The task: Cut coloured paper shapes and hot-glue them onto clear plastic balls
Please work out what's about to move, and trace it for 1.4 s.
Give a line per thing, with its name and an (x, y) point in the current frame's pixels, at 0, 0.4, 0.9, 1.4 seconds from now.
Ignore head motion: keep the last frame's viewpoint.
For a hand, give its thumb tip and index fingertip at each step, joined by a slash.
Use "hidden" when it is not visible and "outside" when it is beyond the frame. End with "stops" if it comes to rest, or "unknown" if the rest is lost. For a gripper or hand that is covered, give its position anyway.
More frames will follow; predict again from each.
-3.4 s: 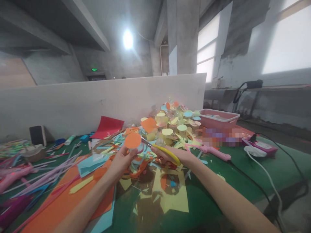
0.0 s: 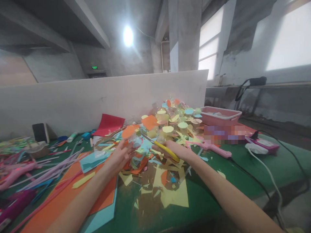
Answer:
scissors with yellow and red handles: (159, 146) (154, 157) (155, 162) (155, 162)
clear plastic half-ball with orange paper circle: (130, 134) (126, 134) (145, 141) (140, 144)
left hand: (135, 142)/(132, 139) (134, 141)/(128, 140) (149, 149)/(144, 143) (147, 151)/(143, 151)
right hand: (151, 151)/(167, 156) (154, 157)/(158, 154) (152, 141)/(152, 150) (149, 146)/(152, 153)

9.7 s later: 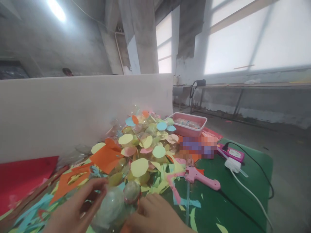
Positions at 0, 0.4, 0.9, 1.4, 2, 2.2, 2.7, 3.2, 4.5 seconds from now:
clear plastic half-ball with orange paper circle: hidden hidden (141, 205) (144, 196) (143, 206) (142, 208) (151, 216) (165, 212) (174, 214)
clear plastic half-ball: hidden hidden (125, 205) (129, 212) (127, 228) (129, 230) outside hidden hidden
pink hot glue gun: (197, 176) (197, 176) (197, 176) (197, 176) (197, 176) (197, 176) (197, 176) (194, 172) (223, 207)
right hand: outside/(128, 219) (130, 228)/(135, 223) (142, 192)/(153, 210) (147, 184)/(157, 199) (150, 192)/(153, 206) (148, 196)/(152, 211) (185, 184)/(182, 182) (203, 178)/(197, 167) (215, 216)/(217, 231)

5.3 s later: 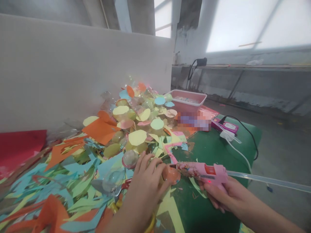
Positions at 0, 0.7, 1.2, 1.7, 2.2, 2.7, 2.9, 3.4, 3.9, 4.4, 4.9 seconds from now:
pink hot glue gun: (208, 173) (208, 172) (208, 171) (209, 171) (212, 171) (213, 172) (213, 172) (214, 173) (214, 176) (214, 176) (210, 173)
right hand: (200, 184)/(210, 203) (200, 180)/(213, 200) (198, 180)/(216, 202) (200, 179)/(219, 204) (203, 180)/(218, 203) (204, 180)/(211, 197) (203, 180)/(205, 193) (202, 183)/(208, 195) (201, 188)/(223, 209) (202, 188)/(218, 206) unknown

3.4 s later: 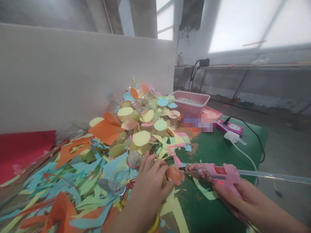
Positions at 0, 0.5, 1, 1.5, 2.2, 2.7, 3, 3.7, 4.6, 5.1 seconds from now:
clear plastic half-ball: hidden hidden hidden hidden hidden hidden hidden hidden (174, 155) (175, 163)
pink hot glue gun: (218, 173) (219, 177) (219, 176) (215, 174) (210, 171) (212, 172) (211, 171) hidden (203, 148) (203, 148)
left hand: (174, 181)/(169, 176) (174, 181)/(170, 176) (175, 182)/(169, 176) (174, 181)/(170, 175) (175, 182)/(170, 178) (174, 182)/(170, 177) (175, 182)/(169, 178) (148, 175)/(153, 160) (163, 166)/(171, 168) (166, 170)/(173, 173)
right hand: (207, 184)/(213, 196) (205, 188)/(228, 211) (206, 189)/(224, 207) unknown

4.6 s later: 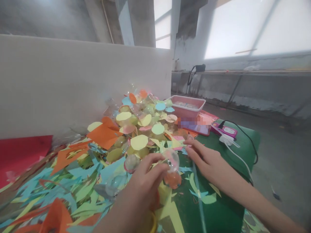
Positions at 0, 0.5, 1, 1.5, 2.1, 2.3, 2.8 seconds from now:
clear plastic half-ball: (171, 159) (172, 167) (173, 168) (173, 167) (175, 171) (171, 174) (170, 173)
left hand: (160, 170)/(168, 172) (163, 174)/(170, 177) (162, 176)/(171, 176) (165, 180)/(169, 162) (174, 186)/(172, 175) (173, 185)/(172, 172) (175, 187)/(172, 174)
right hand: (188, 148)/(183, 146) (169, 152)/(175, 162) (171, 154)/(177, 163) (172, 154)/(179, 163) (165, 169)/(161, 165) (165, 169)/(158, 170) (168, 166)/(157, 168)

